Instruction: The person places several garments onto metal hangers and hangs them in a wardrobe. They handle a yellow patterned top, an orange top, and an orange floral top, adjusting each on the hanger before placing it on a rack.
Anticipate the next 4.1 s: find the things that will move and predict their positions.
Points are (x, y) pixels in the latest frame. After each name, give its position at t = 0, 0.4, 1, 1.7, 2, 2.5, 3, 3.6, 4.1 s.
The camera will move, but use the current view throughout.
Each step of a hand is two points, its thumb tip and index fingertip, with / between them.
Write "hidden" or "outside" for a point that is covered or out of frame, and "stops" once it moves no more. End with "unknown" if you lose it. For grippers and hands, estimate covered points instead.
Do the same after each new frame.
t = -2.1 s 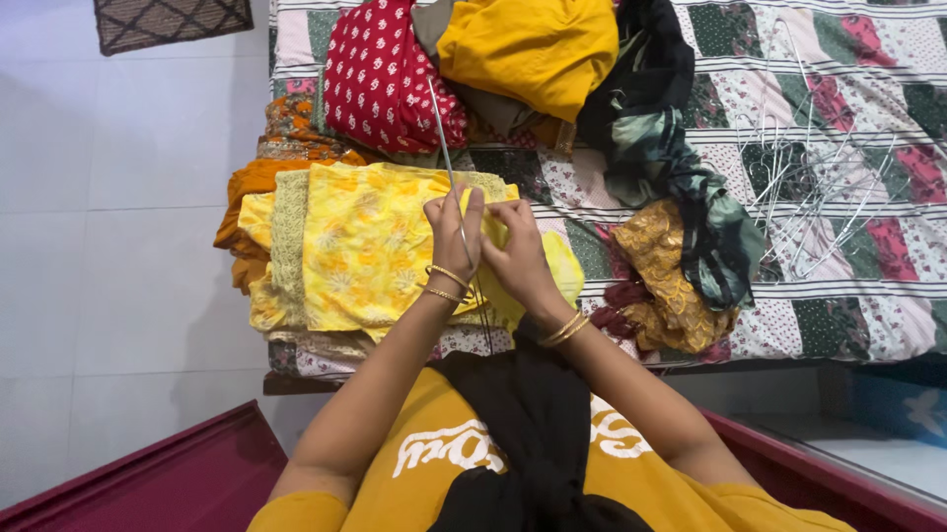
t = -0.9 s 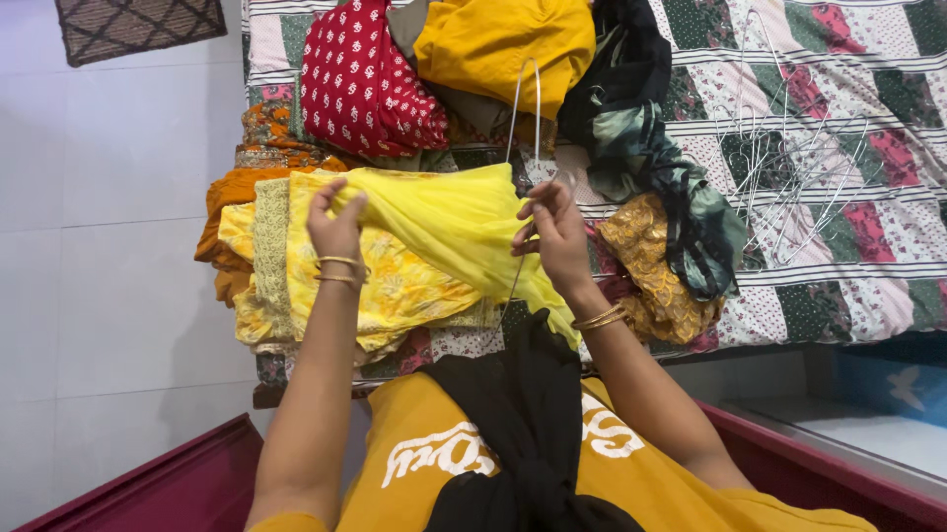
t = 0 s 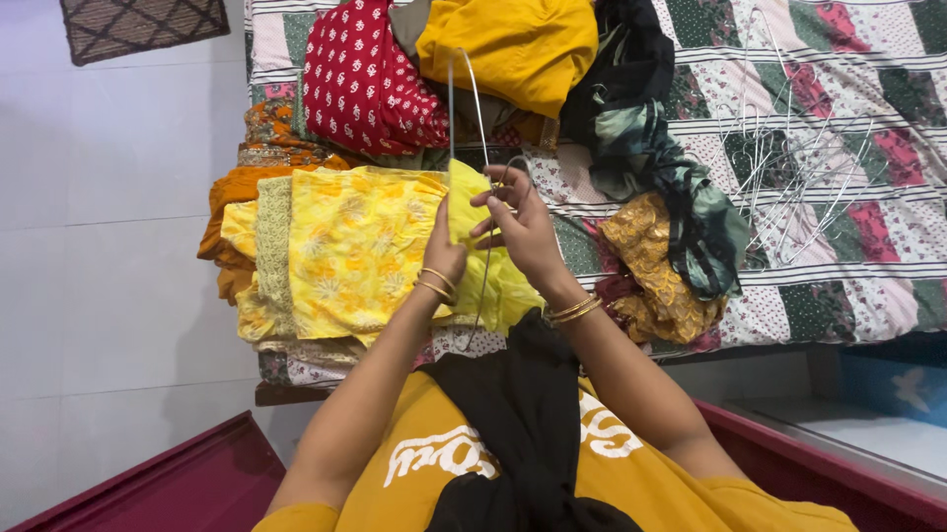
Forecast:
metal wire hanger: (485, 199) (427, 163) (451, 175) (377, 202) (233, 155) (424, 202) (338, 240) (293, 254) (303, 255)
plain lemon-yellow scarf: (481, 251) (416, 206) (420, 195) (361, 236) (249, 231) (411, 256) (350, 290) stops
yellow patterned embroidered top: (355, 254) (355, 254) (355, 254) (355, 254) (355, 254) (355, 254) (355, 254) (238, 243) (220, 234)
left hand: (463, 242)/(456, 184) (389, 209)/(371, 138) (406, 229)/(391, 154) (353, 260)/(311, 210) (272, 269)/(214, 203) (400, 271)/(386, 224) (330, 267)/(313, 249) (273, 301)/(257, 300) (293, 247)/(256, 246)
right hand: (491, 201)/(489, 174) (476, 260)/(479, 219) (493, 183)/(475, 172) (388, 248)/(374, 231) (365, 251)/(362, 225) (416, 237)/(415, 227) (335, 250)/(338, 254) (289, 265)/(295, 268) (301, 262)/(307, 266)

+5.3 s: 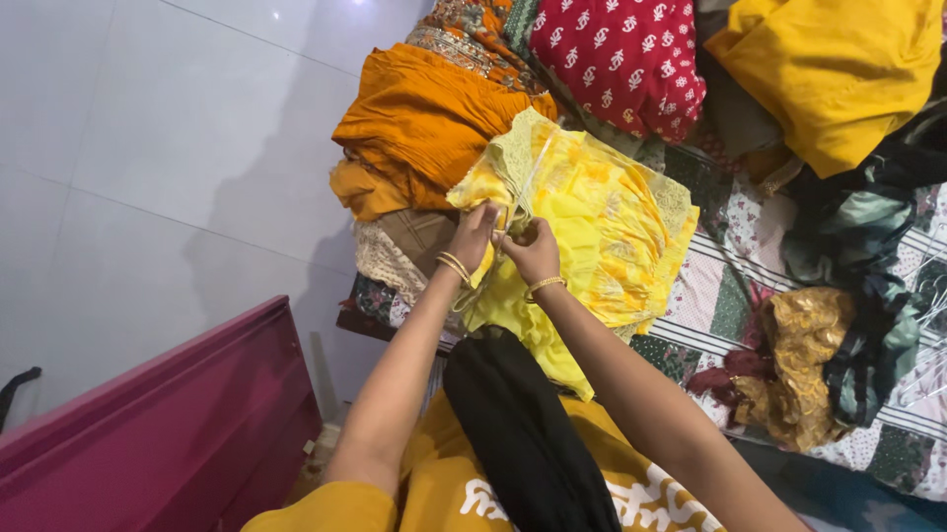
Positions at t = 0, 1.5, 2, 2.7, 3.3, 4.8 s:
metal wire hanger: (509, 222) (513, 217) (507, 218) (510, 241) (518, 216) (763, 299)
plain lemon-yellow scarf: (550, 281) (559, 262) (562, 329) (599, 290) hidden hidden
yellow patterned embroidered top: (577, 229) (562, 220) (572, 228) (553, 230) (583, 243) (619, 277)
left hand: (490, 208)/(496, 211) (521, 232)/(511, 224) (508, 216)/(512, 214) (539, 237)/(544, 235) (521, 205)/(524, 207) (761, 315)/(768, 311)
right hand: (494, 235)/(521, 222) (501, 227)/(503, 223) (556, 241)/(552, 218) (576, 243)/(572, 226) (672, 277)/(667, 258) (798, 317)/(809, 309)

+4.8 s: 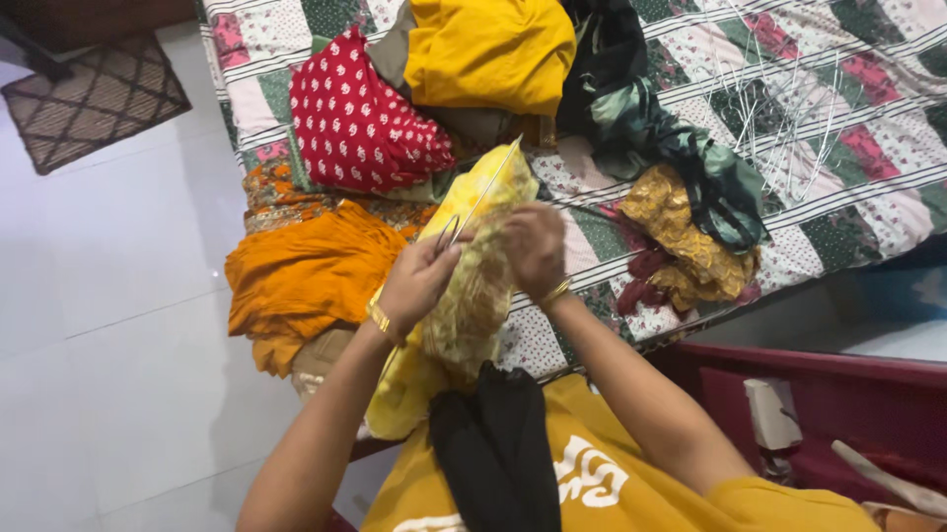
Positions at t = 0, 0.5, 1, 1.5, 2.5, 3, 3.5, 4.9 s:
metal wire hanger: (459, 239) (447, 204) (411, 189) (413, 132) (469, 67) (426, 45) (370, 17) (548, 68)
plain lemon-yellow scarf: hidden (411, 401) (416, 413) (496, 293) (569, 230) (502, 205) (556, 248) hidden
yellow patterned embroidered top: (466, 281) (469, 257) (463, 238) (462, 187) (507, 152) (420, 137) (469, 137) (572, 166)
left hand: (460, 250)/(477, 243) (457, 197)/(474, 194) (418, 133)/(433, 131) (363, 29)/(359, 64) outside/(424, 7) unknown
right hand: (499, 231)/(509, 220) (443, 329)/(439, 298) (464, 385)/(471, 361) (530, 255)/(515, 244) (528, 241)/(531, 212) (525, 285)/(515, 234) (519, 267)/(500, 237) (507, 259)/(498, 234)

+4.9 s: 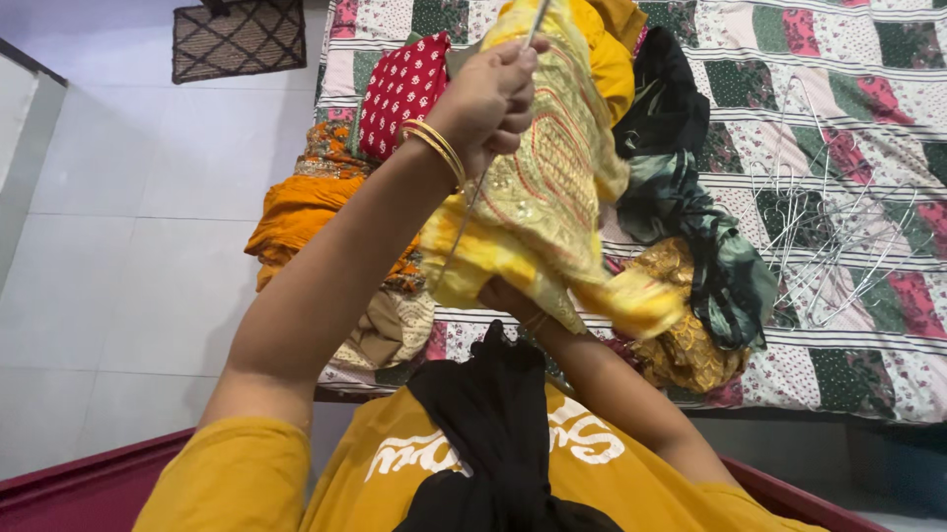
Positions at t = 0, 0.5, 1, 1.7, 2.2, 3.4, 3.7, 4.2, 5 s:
metal wire hanger: (515, 81) (525, 91) (532, 68) (512, 74) (500, 74) (497, 119) (491, 140) (526, 121) (489, 20)
plain lemon-yellow scarf: hidden hidden (471, 290) (441, 292) (418, 293) (326, 184) (383, 234) (462, 304) (551, 285)
yellow patterned embroidered top: (540, 185) (559, 179) (546, 186) (533, 152) (536, 176) (472, 161) (482, 232) (472, 221) (497, 165)
left hand: (524, 54)/(546, 47) (547, 65)/(567, 55) (544, 44)/(566, 37) (539, 43)/(549, 60) (510, 57)/(521, 49) (525, 123)/(520, 117) (520, 144)/(511, 139) (488, 76)/(506, 79) (450, 203)/(442, 205)
right hand: (474, 256)/(475, 232) (485, 237)/(484, 219) (502, 259)/(475, 251) (481, 243)/(506, 194) (481, 262)/(486, 254) (481, 197)/(498, 147) (460, 207)/(475, 163) (529, 124)/(514, 142) (528, 72)/(513, 92)

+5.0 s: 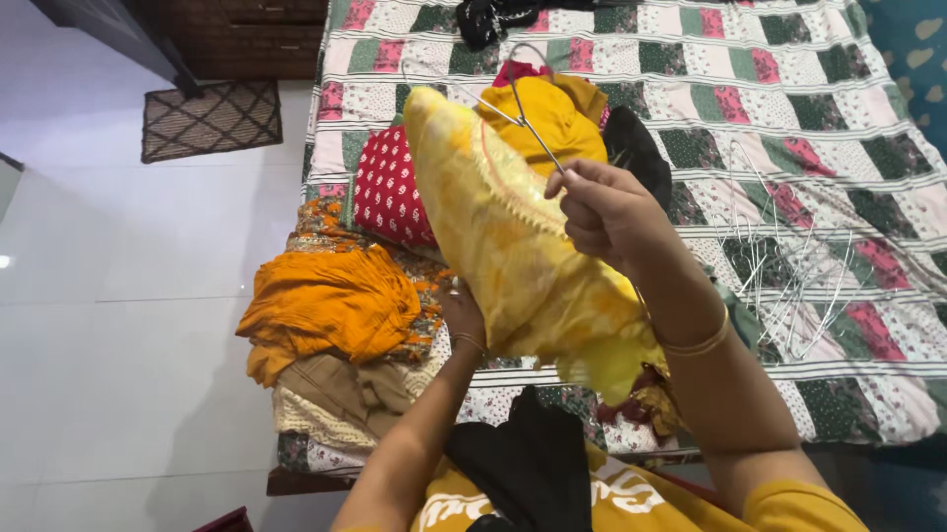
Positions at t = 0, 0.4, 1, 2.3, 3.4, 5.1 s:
metal wire hanger: (536, 136) (500, 189) (512, 228) (456, 256) (320, 487) hidden
plain lemon-yellow scarf: (614, 362) (587, 366) (652, 328) (377, 197) outside outside
yellow patterned embroidered top: (518, 244) (501, 265) (531, 294) (418, 304) outside outside
left hand: (461, 277)/(451, 278) (547, 294)/(551, 248) (545, 293)/(504, 247) (491, 386)/(478, 348) outside unknown
right hand: (571, 176)/(559, 193) (531, 214)/(520, 229) (556, 240)/(559, 237) (448, 311)/(447, 314) (407, 448)/(375, 456) outside

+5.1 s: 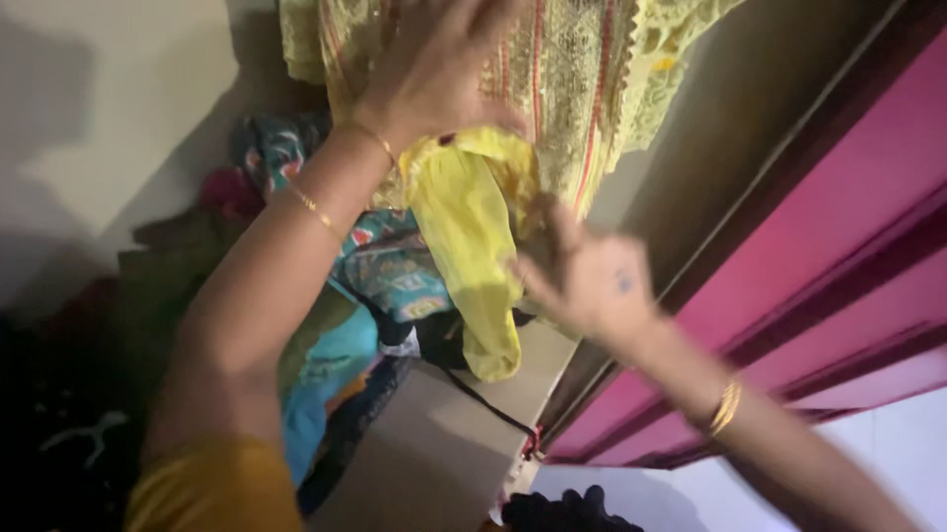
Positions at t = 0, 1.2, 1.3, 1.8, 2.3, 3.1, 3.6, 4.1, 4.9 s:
plain lemon-yellow scarf: (466, 244) outside outside (514, 16) outside outside outside hidden hidden
yellow patterned embroidered top: (503, 81) outside outside outside outside outside outside outside hidden
right hand: (518, 262)/(554, 203) outside outside outside (566, 7)/outside outside (522, 121)/(531, 47) (581, 435)/(583, 408) (738, 298)/(743, 306)

